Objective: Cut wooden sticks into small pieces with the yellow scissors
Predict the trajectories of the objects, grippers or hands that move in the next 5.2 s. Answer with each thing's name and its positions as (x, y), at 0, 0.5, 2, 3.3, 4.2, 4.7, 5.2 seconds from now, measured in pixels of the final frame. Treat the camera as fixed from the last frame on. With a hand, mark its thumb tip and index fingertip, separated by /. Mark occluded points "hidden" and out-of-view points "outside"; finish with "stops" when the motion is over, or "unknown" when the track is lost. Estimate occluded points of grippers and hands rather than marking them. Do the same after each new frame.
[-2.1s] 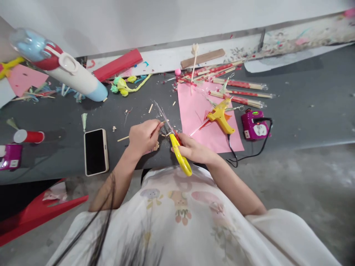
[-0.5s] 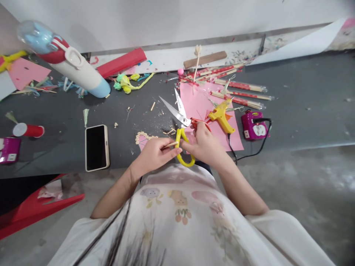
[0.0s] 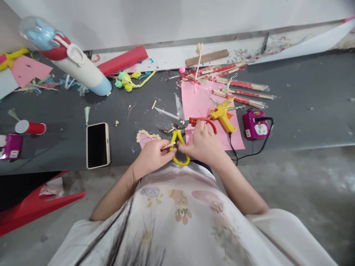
yellow and red scissors: (183, 124) (182, 126) (199, 138) (177, 142) stops
short wooden stick: (169, 146) (173, 133) (159, 131) (164, 131) stops
left hand: (174, 150)/(162, 155) (167, 135)/(173, 121) (157, 136)/(161, 140) (166, 134)/(163, 146) (165, 135)/(166, 143) (165, 135)/(165, 143) (166, 136)/(163, 146)
right hand: (179, 143)/(190, 131) (184, 142)/(192, 130) (203, 154)/(190, 146) (175, 161)/(179, 148) (175, 163)/(179, 151) (175, 163)/(180, 152) (175, 163)/(183, 155)

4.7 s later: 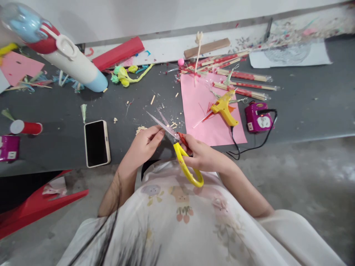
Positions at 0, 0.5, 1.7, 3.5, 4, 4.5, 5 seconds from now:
yellow and red scissors: (176, 138) (176, 138) (177, 137) (168, 118) (169, 119) (172, 127) (174, 132)
short wooden stick: (163, 129) (164, 129) (163, 128) hidden hidden (159, 116) (161, 125)
left hand: (165, 131)/(165, 139) (166, 131)/(163, 142) (167, 129)/(164, 141) (192, 140)/(190, 149) (195, 145)/(193, 152) (155, 120)/(158, 117) (157, 128)/(164, 124)

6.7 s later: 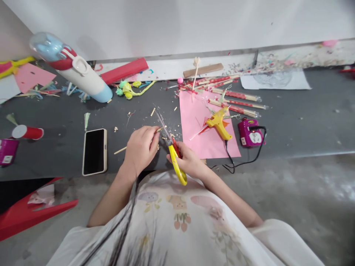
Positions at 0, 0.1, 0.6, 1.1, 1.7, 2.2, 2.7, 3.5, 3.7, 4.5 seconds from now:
yellow and red scissors: (171, 143) (170, 142) (174, 147) (176, 149) (171, 149) (171, 150) (170, 151) (170, 151) (170, 151) (173, 148)
short wooden stick: (160, 129) (159, 130) (156, 141) (149, 144) (148, 145) (149, 146) (149, 146) (150, 150) (150, 150) (154, 144)
left hand: (158, 135)/(160, 130) (158, 135)/(161, 131) (158, 142)/(161, 148) (149, 144)/(154, 149) (152, 145)/(154, 151) (151, 147)/(153, 154) (150, 148)/(154, 155) (152, 149)/(154, 159) (152, 148)/(155, 158) (152, 148)/(159, 152)
right hand: (167, 157)/(171, 151) (168, 158)/(171, 152) (174, 161)/(176, 150) (177, 165)/(179, 153) (172, 162)/(175, 150) (171, 164)/(174, 150) (173, 165)/(179, 157) (167, 166)/(175, 153) (167, 165)/(176, 154) (167, 164)/(176, 147)

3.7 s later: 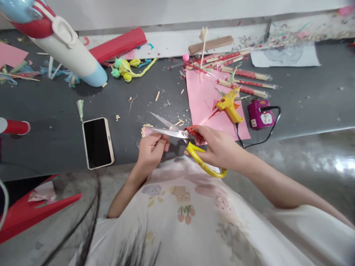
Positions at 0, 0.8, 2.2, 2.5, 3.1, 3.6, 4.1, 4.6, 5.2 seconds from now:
short wooden stick: (164, 136) (167, 130) (167, 129) (170, 134) (170, 133) (170, 138) (172, 135) stops
left hand: (167, 134)/(169, 145) (166, 134)/(172, 138) (166, 135)/(171, 138) (168, 137)/(171, 146) (169, 137)/(170, 147) (170, 139)/(172, 148) (174, 136)/(181, 142) (175, 135)/(176, 144) (176, 137)/(177, 148)
right hand: (185, 151)/(192, 139) (184, 150)/(190, 131) (186, 147)/(192, 136) (187, 152)/(192, 133) (186, 151)/(197, 142) (188, 156)/(194, 134) (187, 152)/(196, 137) (186, 149)/(201, 141) (189, 153)/(195, 135)

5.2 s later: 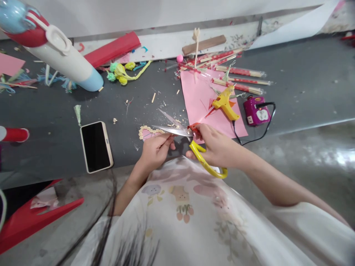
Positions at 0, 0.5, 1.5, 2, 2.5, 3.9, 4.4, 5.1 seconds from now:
right hand: (185, 153)/(191, 135) (184, 150)/(196, 140) (183, 150)/(196, 140) (185, 151)/(194, 138) (188, 155)/(196, 141) (188, 157)/(196, 141) (187, 153)/(201, 145) (187, 156)/(195, 139)

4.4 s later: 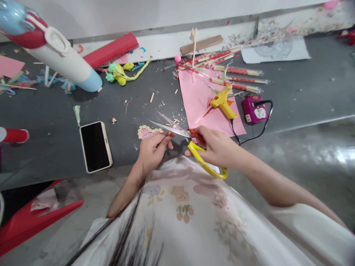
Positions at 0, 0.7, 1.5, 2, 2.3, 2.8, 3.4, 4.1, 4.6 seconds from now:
left hand: (169, 137)/(171, 148) (172, 138)/(177, 143) (171, 135)/(173, 138) (170, 131)/(173, 141) (172, 132)/(176, 144) (173, 133)/(176, 144) (170, 135)/(171, 144) (172, 134)/(176, 141) (173, 134)/(174, 134)
right hand: (185, 151)/(199, 143) (185, 154)/(193, 138) (183, 148)/(200, 141) (185, 147)/(196, 137) (186, 149)/(193, 133) (189, 148)/(202, 140) (188, 147)/(203, 141) (186, 148)/(202, 140) (186, 143)/(202, 139)

